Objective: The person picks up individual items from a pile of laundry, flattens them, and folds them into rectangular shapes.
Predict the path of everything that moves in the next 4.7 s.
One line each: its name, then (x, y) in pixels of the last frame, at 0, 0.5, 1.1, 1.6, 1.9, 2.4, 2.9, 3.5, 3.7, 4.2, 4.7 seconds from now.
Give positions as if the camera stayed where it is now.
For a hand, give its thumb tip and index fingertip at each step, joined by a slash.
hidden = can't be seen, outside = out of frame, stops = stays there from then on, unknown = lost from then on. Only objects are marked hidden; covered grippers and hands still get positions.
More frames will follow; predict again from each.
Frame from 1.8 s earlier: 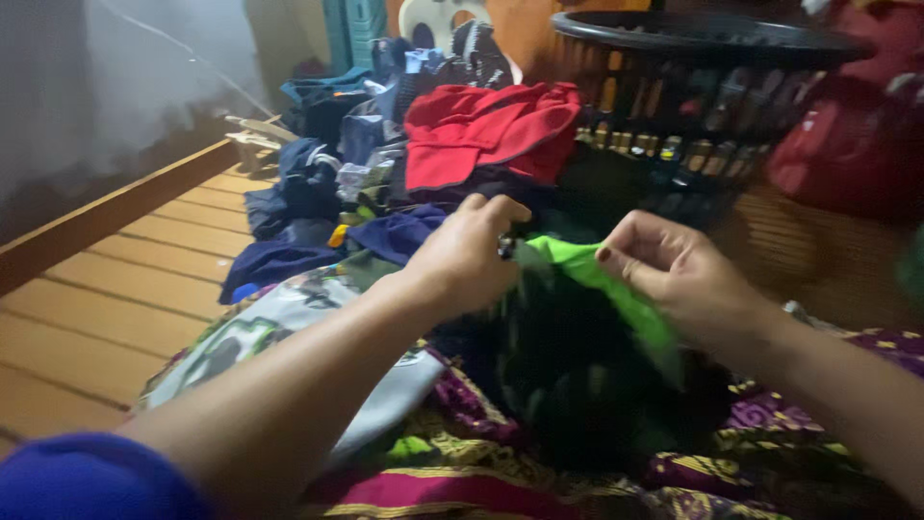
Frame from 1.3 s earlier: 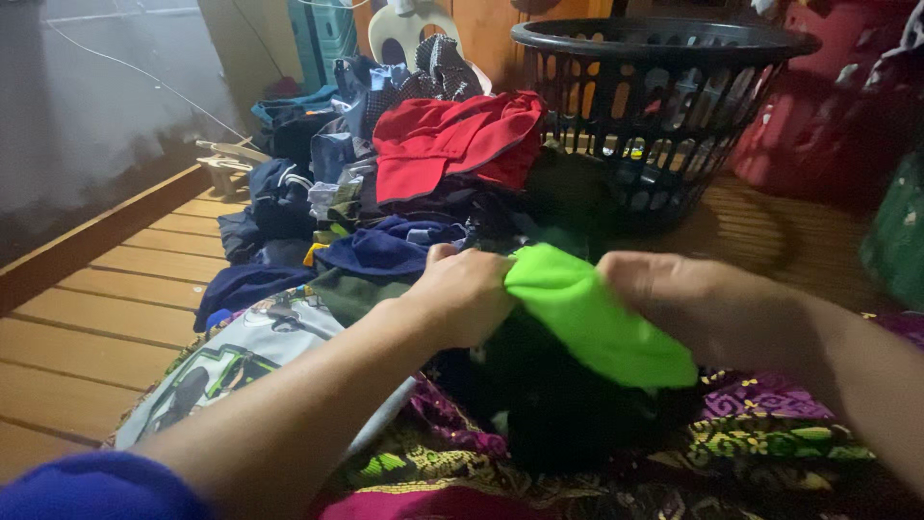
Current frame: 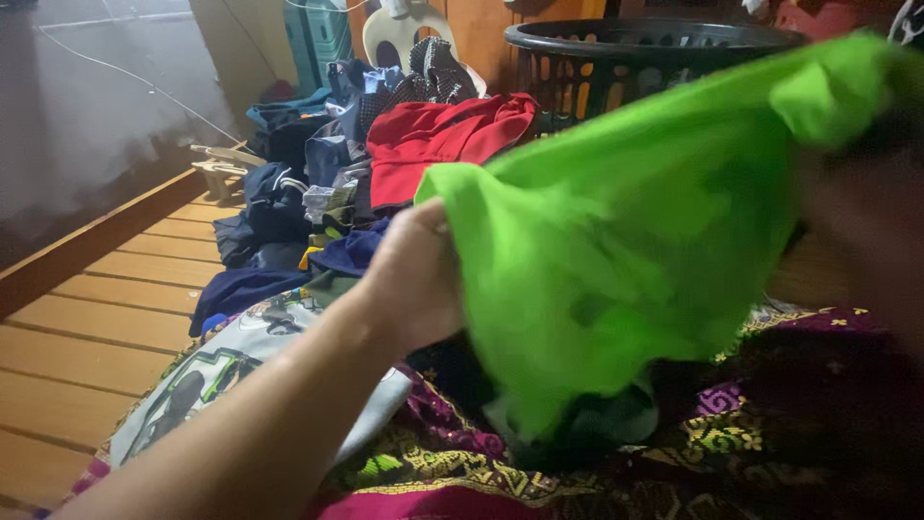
lime green T-shirt: (628, 246) (533, 336) (525, 333) (545, 285) (540, 302) (529, 305) (531, 311) (529, 300) (538, 200) (491, 255) (494, 265)
left hand: (476, 198)/(527, 203) (391, 293)/(408, 254) (468, 254)/(455, 235) (421, 161)/(460, 183) (426, 190)/(449, 209) (391, 190)/(394, 188) (403, 235)/(400, 190) (427, 186)/(421, 196) (416, 110)/(396, 95) (385, 315)/(388, 295) (400, 244)/(390, 229)
right hand: (793, 150)/(771, 131) (599, 193)/(594, 205) (662, 252)/(627, 259) (720, 192)/(674, 200) (706, 181)/(701, 191) (689, 214)/(678, 207) (694, 241)/(670, 232) (682, 239)/(672, 236) (744, 156)/(728, 160) (676, 322)/(660, 320) (657, 308)/(663, 332)

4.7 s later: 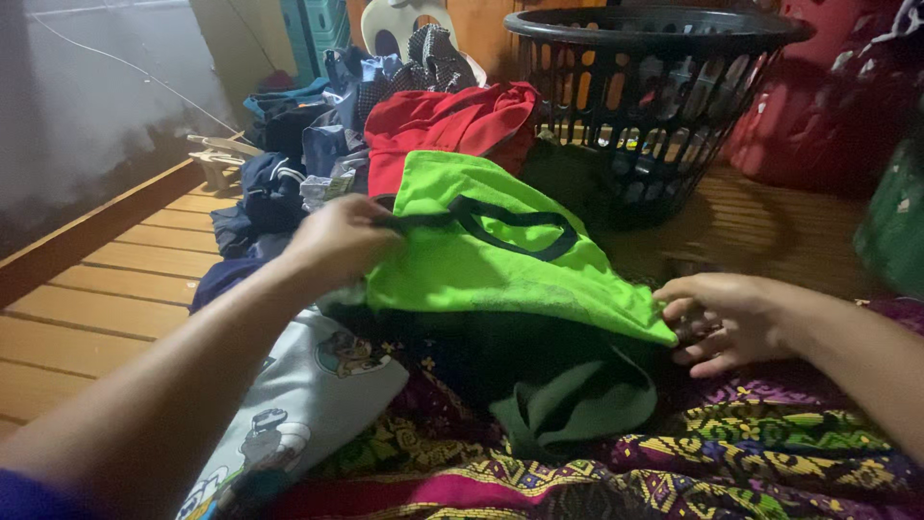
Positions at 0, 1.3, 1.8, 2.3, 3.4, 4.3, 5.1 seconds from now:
lime green T-shirt: (494, 257) (482, 239) (500, 232) (490, 242) (515, 182) (540, 275) (532, 320)
left hand: (399, 235)/(389, 220) (398, 258)/(385, 233) (470, 249)/(475, 215) (479, 248)/(479, 209) (468, 123)/(451, 117) (481, 176)/(495, 198) (452, 393)/(494, 364)
right hand: (658, 300)/(663, 324) (646, 286)/(650, 293) (499, 230)/(494, 210) (496, 230)/(495, 222) (579, 190)/(555, 186) (610, 220)/(604, 183) (640, 352)/(601, 346)

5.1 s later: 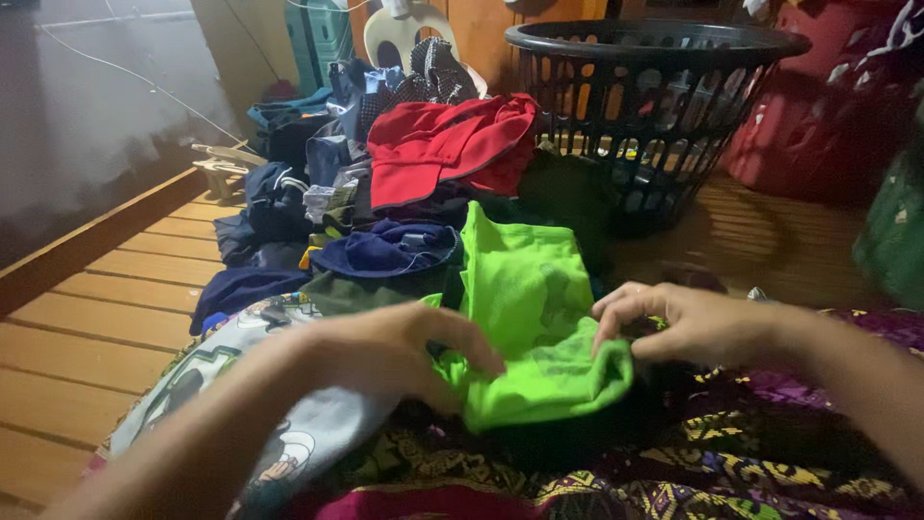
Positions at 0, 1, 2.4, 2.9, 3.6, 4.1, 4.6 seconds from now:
lime green T-shirt: (531, 329) (507, 329) (527, 335) (507, 344) (537, 377) (539, 331) (543, 333)
left hand: (451, 403)/(493, 373) (417, 298)/(422, 297) (462, 295)/(462, 271) (440, 296)/(437, 312) (531, 265)/(527, 276) (447, 351)/(502, 334) (465, 389)/(501, 343)
right hand: (639, 360)/(600, 354) (506, 351)/(482, 243) (554, 288)/(561, 282) (496, 331)/(487, 300) (550, 286)/(526, 303) (600, 347)/(551, 306) (608, 372)/(561, 316)

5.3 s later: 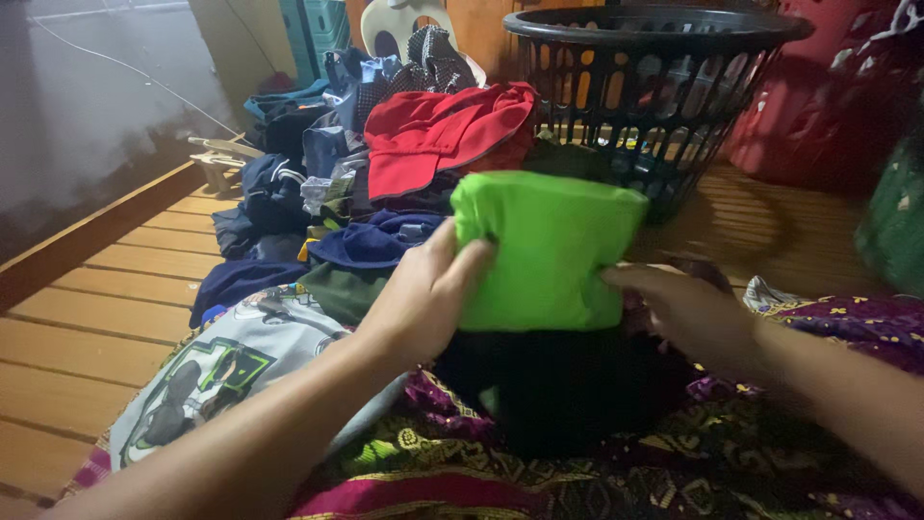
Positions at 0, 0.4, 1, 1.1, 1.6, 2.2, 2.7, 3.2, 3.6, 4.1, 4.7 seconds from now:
lime green T-shirt: (541, 253) (521, 308) (536, 357) (536, 357) (502, 299) (261, 303) (235, 397) (229, 400) stops
left hand: (479, 254)/(486, 240) (472, 280)/(455, 300) (490, 348)/(457, 365) (492, 341)/(482, 363) (449, 270)/(476, 291) (182, 268)/(226, 302) (111, 355)/(112, 408) (266, 380)/(218, 321) (279, 387)/(225, 325) (323, 306)/(257, 253) (462, 304)/(429, 252)
right hand: (612, 280)/(580, 289) (577, 280)/(560, 307) (573, 335)/(589, 339) (568, 338)/(588, 337) (543, 257)/(535, 277) (321, 242)/(319, 256) (285, 315)/(289, 268) (249, 406)/(218, 337) (263, 416)/(225, 351) (380, 272)/(368, 213) (452, 253)/(439, 246)

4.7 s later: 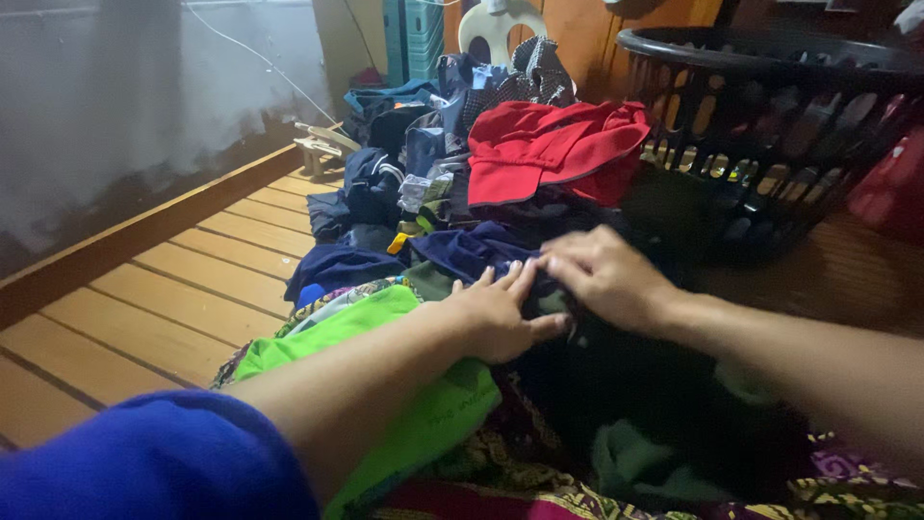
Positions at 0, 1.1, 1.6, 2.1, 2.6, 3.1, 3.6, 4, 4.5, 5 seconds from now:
red shirt: (556, 150) (570, 157) (557, 160) (570, 241) (756, 276) (641, 309) (637, 314) (606, 266) (589, 279) (660, 319)
left hand: (565, 323)/(529, 264) (559, 349)/(525, 270) (558, 349)/(527, 269) (512, 315)/(474, 238) (614, 343)/(607, 302) (507, 238)/(495, 236) (548, 256)/(555, 254) (420, 137)/(447, 138) (486, 208)/(485, 209) (678, 367)/(639, 322)
right hand: (556, 269)/(541, 259) (607, 215)/(594, 165) (610, 213)/(600, 189) (624, 365)/(599, 341) (896, 278)/(843, 239) (804, 256)/(850, 216) (696, 370)/(677, 354) (851, 293)/(845, 280) (702, 319)/(764, 234) (794, 235)/(723, 238)

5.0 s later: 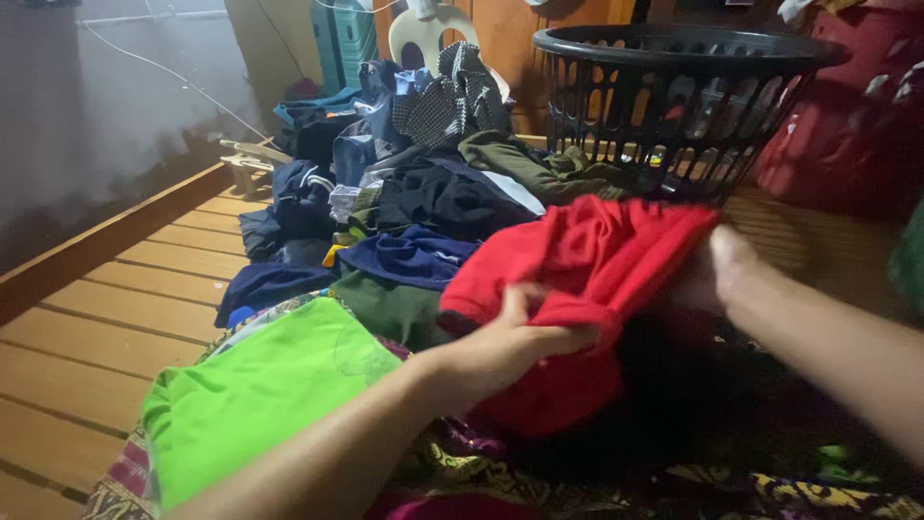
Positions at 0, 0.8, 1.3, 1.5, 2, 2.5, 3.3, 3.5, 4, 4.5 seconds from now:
red shirt: (570, 296) (566, 225) (527, 240) (514, 242) (523, 263) (509, 264) (647, 282) (645, 274) (577, 284) (587, 264)
left hand: (580, 339)/(554, 302) (468, 251)/(463, 260) (464, 290)/(434, 276) (446, 223)/(444, 236) (352, 213)/(366, 198) (388, 276)/(333, 223) (361, 171)/(397, 167) (324, 81)/(354, 80) (439, 238)/(390, 213) (370, 135)/(380, 137)
right hand: (683, 208)/(628, 216) (635, 243)/(610, 258) (654, 264)/(630, 276) (631, 245)/(612, 262) (698, 258)/(703, 259) (527, 361)/(554, 247) (717, 188)/(682, 206) (708, 194)/(683, 212) (732, 263)/(690, 277) (756, 226)/(722, 223)

